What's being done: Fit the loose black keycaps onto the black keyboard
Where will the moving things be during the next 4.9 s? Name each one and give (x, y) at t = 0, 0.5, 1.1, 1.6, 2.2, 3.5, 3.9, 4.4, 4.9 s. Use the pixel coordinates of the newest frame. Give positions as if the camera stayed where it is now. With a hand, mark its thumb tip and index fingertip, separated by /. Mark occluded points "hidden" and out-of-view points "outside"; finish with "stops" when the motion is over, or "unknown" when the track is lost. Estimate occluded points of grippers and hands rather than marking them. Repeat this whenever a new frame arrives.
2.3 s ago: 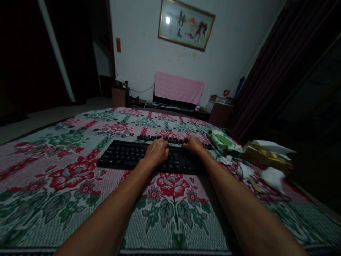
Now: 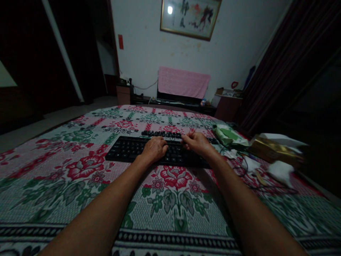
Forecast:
thin metal prying tool: (183, 143) (182, 143) (181, 142) (182, 145) (180, 145) (180, 145) (179, 145) (181, 143) (174, 144)
left hand: (167, 145)/(166, 147) (167, 145)/(166, 147) (167, 145)/(166, 147) (167, 145)/(166, 147) (167, 146)/(166, 147) (178, 157)/(173, 145) (176, 153)/(173, 147) (177, 152)/(173, 148) (170, 151)/(172, 149)
right hand: (181, 136)/(182, 143) (182, 136)/(181, 145) (180, 144)/(179, 146) (183, 147)/(180, 145) (180, 147)/(177, 147) (183, 137)/(181, 144) (181, 137)/(178, 144) (183, 138)/(182, 140) (175, 149)/(177, 150)

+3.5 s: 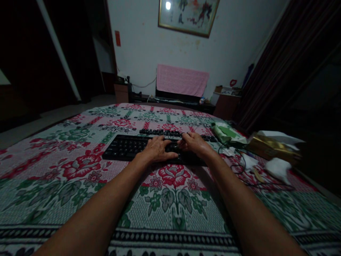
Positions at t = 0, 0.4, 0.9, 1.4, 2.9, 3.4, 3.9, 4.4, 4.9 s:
thin metal prying tool: (178, 143) (177, 143) (179, 141) (173, 142) (183, 132) (188, 130) (193, 127) (199, 125) (196, 137)
black keycap: hidden hidden hidden (172, 146) (184, 133) (179, 134) (179, 134) (182, 134) (182, 134)
left hand: (177, 155)/(171, 143) (175, 151)/(171, 146) (175, 150)/(172, 146) (168, 149)/(170, 147) (168, 149)/(170, 146) (169, 149)/(170, 146) (169, 149)/(170, 146) (169, 149)/(170, 146) (170, 154)/(166, 145)
right hand: (181, 135)/(179, 142) (179, 135)/(177, 142) (182, 136)/(180, 138) (173, 147)/(175, 148) (184, 133)/(183, 134) (180, 136)/(178, 137) (181, 136)/(179, 135) (203, 120)/(197, 122) (199, 130)/(199, 131)

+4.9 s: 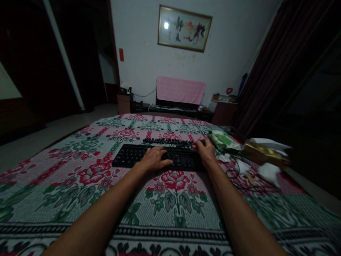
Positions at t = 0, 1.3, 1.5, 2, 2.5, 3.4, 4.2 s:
thin metal prying tool: (194, 145) (174, 145) (174, 145) (176, 136) (175, 147) (177, 145) (170, 149)
right hand: (197, 139)/(196, 140) (172, 146)/(172, 146) (172, 144)/(172, 146) (172, 145)/(174, 145) (177, 143)/(174, 148) (175, 144)/(175, 145) (171, 142)/(169, 149)

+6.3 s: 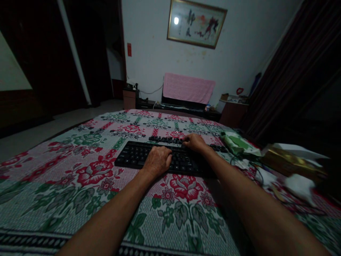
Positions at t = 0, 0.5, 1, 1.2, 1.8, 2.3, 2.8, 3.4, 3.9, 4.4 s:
thin metal prying tool: (182, 141) (181, 142) (195, 139) (196, 141) (184, 145) (181, 147) (180, 147) (181, 145) (179, 144) (175, 147)
right hand: (185, 144)/(184, 143) (184, 145)/(182, 143) (203, 128)/(197, 132) (199, 131)/(195, 138) (184, 146)/(183, 146) (182, 146)/(180, 149) (180, 148)/(178, 149) (180, 146)/(179, 149) (178, 148)/(177, 146) (177, 143)/(177, 144)

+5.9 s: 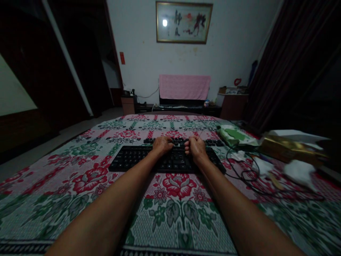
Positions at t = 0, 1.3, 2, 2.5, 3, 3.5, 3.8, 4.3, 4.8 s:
thin metal prying tool: (186, 144) (185, 144) (185, 145) (184, 150) (179, 147) (169, 145) (169, 144) (166, 144) (165, 141)
left hand: (172, 144)/(172, 141) (170, 145)/(171, 145) (171, 143)/(172, 142) (166, 140)/(168, 139) (155, 150)/(157, 148) (154, 150)/(156, 148) (154, 150)/(157, 149) (154, 150)/(157, 149) (161, 153)/(159, 150)
right hand: (190, 138)/(190, 137) (187, 140)/(187, 139) (187, 140)/(187, 139) (188, 136)/(186, 138) (179, 133)/(177, 145) (169, 147)/(168, 145) (169, 146)/(168, 142) (166, 147)/(164, 144) (164, 141)/(164, 141)

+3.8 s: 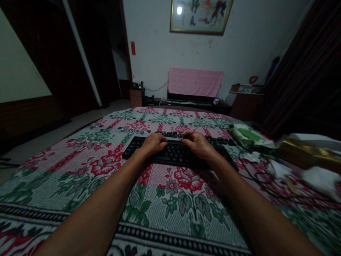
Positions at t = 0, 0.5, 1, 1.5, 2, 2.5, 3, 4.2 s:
thin metal prying tool: (182, 139) (179, 139) (177, 135) (181, 139) (182, 137) (178, 137) (194, 136) (194, 137)
black keycap: hidden hidden hidden hidden (178, 143) (174, 141) (176, 135) (178, 137)
left hand: (166, 143)/(167, 142) (166, 143)/(167, 142) (173, 147)/(170, 143) (176, 151)/(171, 143) (176, 146)/(177, 141) (172, 145)/(170, 145) (176, 138)/(177, 135) (178, 138)/(178, 138)
right hand: (182, 140)/(181, 137) (179, 141)/(177, 138) (177, 135)/(176, 135) (182, 134)/(181, 133) (184, 130)/(184, 130) (181, 132)/(180, 133) (198, 130)/(197, 131) (198, 131)/(196, 131)

